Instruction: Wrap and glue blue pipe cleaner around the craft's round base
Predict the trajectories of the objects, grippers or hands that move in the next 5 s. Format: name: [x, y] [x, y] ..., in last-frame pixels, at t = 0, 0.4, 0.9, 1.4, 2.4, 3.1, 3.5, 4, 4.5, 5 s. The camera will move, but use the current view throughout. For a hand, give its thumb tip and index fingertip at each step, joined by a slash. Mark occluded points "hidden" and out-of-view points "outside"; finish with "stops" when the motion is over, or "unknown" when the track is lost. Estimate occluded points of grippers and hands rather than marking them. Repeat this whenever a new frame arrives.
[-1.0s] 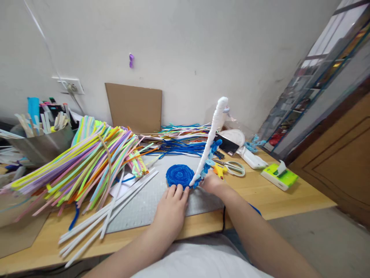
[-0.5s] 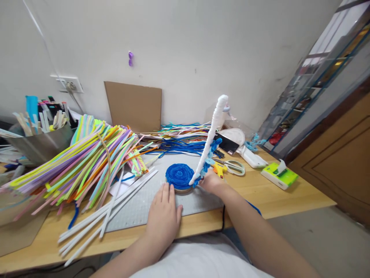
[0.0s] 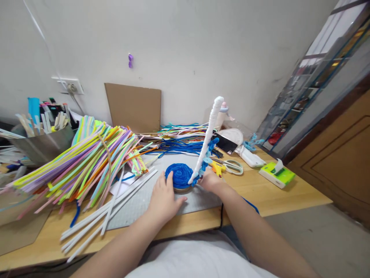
white and blue pipe cleaner craft with round base: [193, 166] [191, 162] [185, 159] [186, 159] [179, 158] stops
long blue pipe cleaner: [247, 202] [247, 203] [241, 203] [240, 203] [238, 201] [238, 202] [232, 199] [226, 197] stops
left hand: [183, 196]/[171, 172] [187, 191]/[180, 163] [189, 193]/[188, 171] [191, 185]/[188, 172] [185, 185]/[187, 171] [184, 184]/[183, 171] [184, 184]/[181, 168] stops
right hand: [196, 181]/[192, 176] [194, 183]/[192, 178] [194, 186]/[192, 181] [194, 184]/[193, 179] [190, 183]/[192, 170] [188, 184]/[188, 173] [191, 186]/[192, 178] [189, 182]/[189, 183] stops

